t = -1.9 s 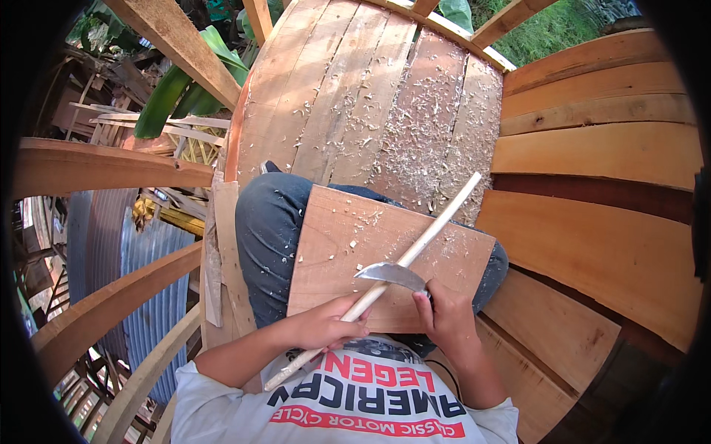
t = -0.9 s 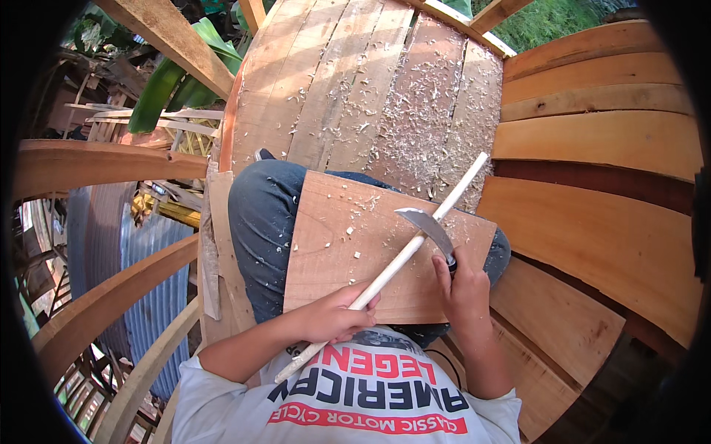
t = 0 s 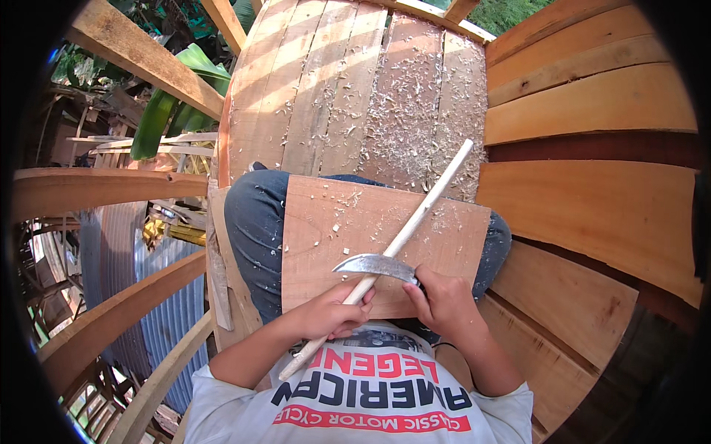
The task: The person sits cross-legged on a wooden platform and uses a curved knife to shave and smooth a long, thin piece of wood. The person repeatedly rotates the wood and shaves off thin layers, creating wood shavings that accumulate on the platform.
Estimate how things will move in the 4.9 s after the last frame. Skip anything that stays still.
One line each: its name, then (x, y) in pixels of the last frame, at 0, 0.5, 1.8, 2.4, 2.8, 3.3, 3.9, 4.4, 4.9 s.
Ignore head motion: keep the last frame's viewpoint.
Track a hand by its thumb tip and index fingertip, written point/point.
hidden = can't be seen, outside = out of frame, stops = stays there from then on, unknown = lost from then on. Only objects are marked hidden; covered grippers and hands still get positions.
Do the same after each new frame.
curved knife with dark handle: (390, 266) (389, 263) (408, 238) (411, 221) (418, 214) (435, 208) (410, 244) (411, 246) (421, 243)
left hand: (366, 318)/(364, 304) (367, 314)/(367, 302) (369, 312)/(369, 301) (365, 311)/(365, 298) (369, 312)/(368, 298) (375, 311)/(371, 300) (377, 314)/(372, 303) stops
right hand: (418, 269)/(431, 272) (415, 273)/(427, 272) (430, 268)/(436, 251) (427, 250)/(444, 259) (420, 253)/(439, 258) (434, 253)/(446, 254) (429, 274)/(437, 267) (427, 277)/(440, 275) (431, 275)/(446, 276)

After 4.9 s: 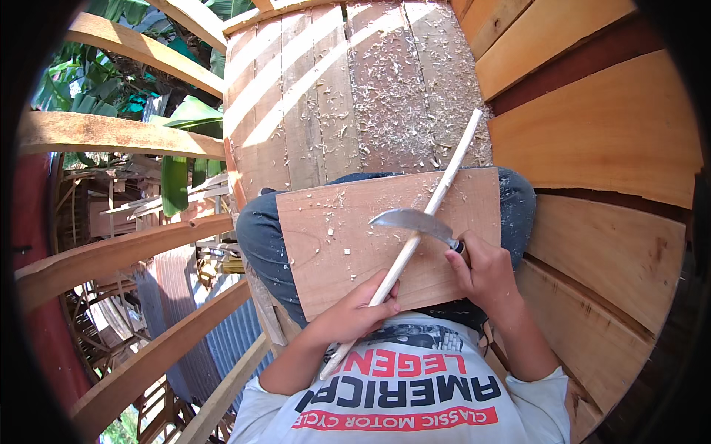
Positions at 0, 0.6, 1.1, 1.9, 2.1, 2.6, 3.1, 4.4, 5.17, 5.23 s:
long pale wooden slat: (412, 243) (402, 240) (405, 241) (452, 143) (479, 161) (473, 140) (464, 143) (442, 157) (438, 177) (450, 187)
curved knife with dark handle: (428, 224) (446, 192) (428, 223) (429, 245) (486, 203) (475, 218) (490, 221) (445, 232) (446, 246) (482, 202)
left hand: (398, 307)/(394, 296) (392, 305)/(386, 297) (393, 309)/(388, 298) (412, 280)/(396, 244) (425, 295)/(414, 260) (420, 283)/(399, 248) (431, 280)/(399, 243) (408, 301)/(381, 262) (403, 320)/(384, 282) (404, 325)/(386, 287)
right hand: (445, 256)/(464, 253) (460, 231)/(479, 237) (461, 241)/(475, 242) (438, 254)/(452, 240) (481, 220)/(495, 213) (479, 236)/(485, 237) (481, 235)/(473, 244) (440, 251)/(478, 240) (452, 246)/(490, 237) (477, 219)/(507, 221)

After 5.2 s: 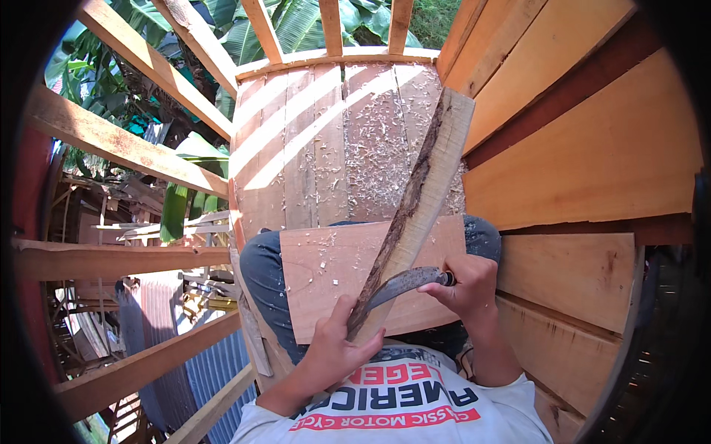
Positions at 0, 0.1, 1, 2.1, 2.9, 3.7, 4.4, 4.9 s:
long pale wooden slat: (413, 222) (423, 230) (396, 236) (404, 239) (420, 236) (431, 247) (423, 231) (425, 228)
curved knife with dark handle: (420, 277) (449, 242) (424, 252) (430, 240) (475, 222) (477, 217) (417, 272) (436, 257)
left hand: (384, 338)/(368, 306) (385, 343)/(370, 312) (378, 339)/(363, 306) (377, 343)/(365, 309) (377, 330)/(365, 298) (397, 334)/(406, 325) (402, 312)/(404, 315) (401, 321)/(403, 318)
right hand: (424, 276)/(458, 271) (443, 254)/(472, 257) (422, 267)/(456, 262) (422, 266)/(440, 266) (462, 244)/(438, 258) (428, 248)/(424, 249) (417, 286)/(442, 285) (428, 268)/(466, 259)

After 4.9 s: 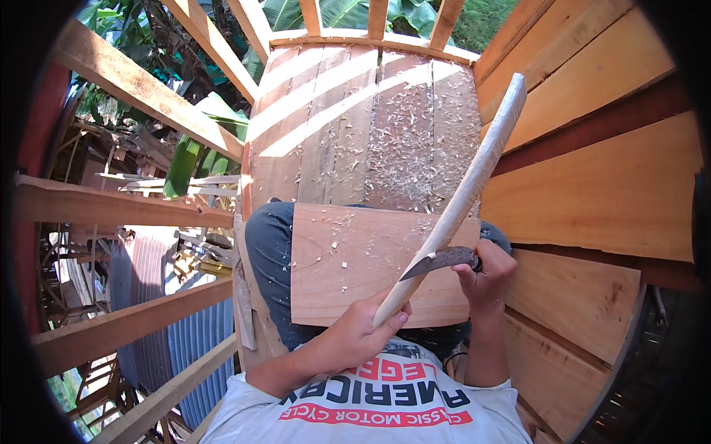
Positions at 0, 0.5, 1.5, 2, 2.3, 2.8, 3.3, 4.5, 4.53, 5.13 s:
long pale wooden slat: (447, 225) (400, 214) (450, 216) (485, 253) (434, 203) (437, 210) (369, 184) (356, 265) (354, 264) (418, 222)
curved knife with dark handle: (450, 256) (448, 242) (432, 267) (541, 209) (420, 274) (426, 263) (460, 227) (495, 217) (493, 220) (412, 260)
left hand: (407, 316)/(408, 312) (382, 306)/(388, 308) (396, 320)/(395, 290) (400, 354)/(401, 328) (392, 322)/(391, 313) (391, 325)/(384, 298) (374, 294)/(379, 283) (300, 270)/(302, 247) (303, 272)/(301, 248) (368, 290)/(340, 270)
right hand: (442, 267)/(478, 264) (442, 254)/(438, 265) (426, 279)/(460, 280) (531, 221)/(524, 245) (417, 286)/(446, 287) (417, 274)/(464, 269) (458, 241)/(463, 259) (472, 253)/(474, 262) (474, 250)/(475, 263) (413, 275)/(436, 279)

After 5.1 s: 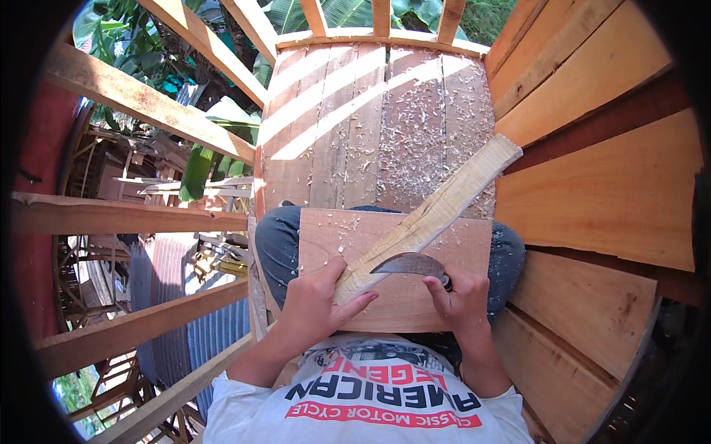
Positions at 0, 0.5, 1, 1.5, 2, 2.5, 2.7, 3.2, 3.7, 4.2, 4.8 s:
long pale wooden slat: (424, 225) (432, 229) (429, 227) (428, 238) (423, 239) (403, 246) (376, 242) (417, 237) (416, 241) (421, 257) (402, 251)
curved knife with dark handle: (420, 264) (475, 229) (433, 258) (444, 262) (446, 255) (479, 209) (485, 226) (449, 254) (436, 267) (463, 238) (460, 218)
left hand: (373, 295)/(345, 275) (382, 312)/(353, 293) (380, 306)/(354, 286) (373, 315)/(347, 301) (371, 318)/(343, 305) (352, 326)/(324, 315) (345, 323)/(319, 312) (371, 327)/(345, 311) (375, 329)/(350, 315) (376, 339)/(350, 323) (360, 333)/(333, 319)
right hand: (420, 279)/(444, 283) (480, 238)/(498, 254) (432, 271)/(457, 277) (441, 278)/(471, 285) (444, 267)/(478, 272) (478, 232)/(496, 252) (482, 242)/(498, 259) (459, 259)/(487, 267) (442, 268)/(477, 273) (457, 258)/(481, 268) (448, 258)/(460, 261)

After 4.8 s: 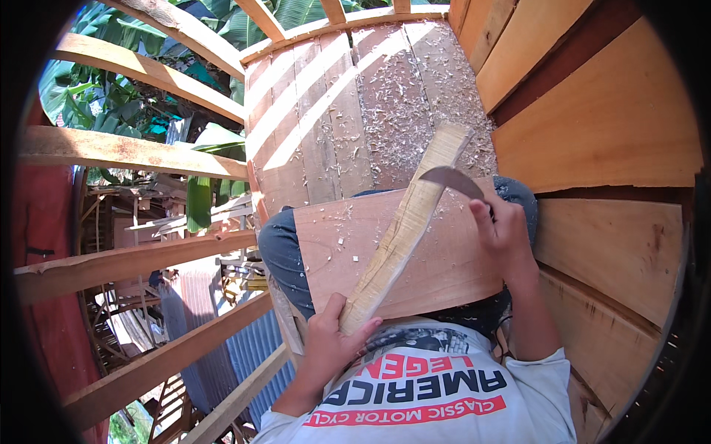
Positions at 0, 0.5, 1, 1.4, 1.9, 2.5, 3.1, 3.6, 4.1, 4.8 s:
long pale wooden slat: (408, 229) (388, 230) (392, 229) (401, 228) (410, 227) (399, 225) (391, 232) (394, 228) (400, 226) (409, 233)
curved knife with dark handle: (459, 182) (434, 197) (420, 231) (426, 224) (437, 207) (388, 277) (423, 213) (442, 182) (450, 180) (487, 149)
left hand: (381, 321)/(352, 312) (360, 322)/(335, 308) (360, 323)/(338, 309) (365, 319)/(343, 307) (373, 321)/(349, 307) (368, 320)/(360, 310) (368, 327)/(354, 314) (369, 327)/(357, 315) (372, 325)/(359, 312) (375, 329)/(361, 318)
right hand: (454, 227)/(469, 227) (433, 225)/(450, 221) (424, 241)/(441, 230) (429, 238)/(453, 231) (437, 221)/(462, 221) (429, 292)/(430, 269) (449, 255)/(449, 232) (453, 263)/(453, 233) (457, 250)/(458, 223) (476, 215)/(479, 193)

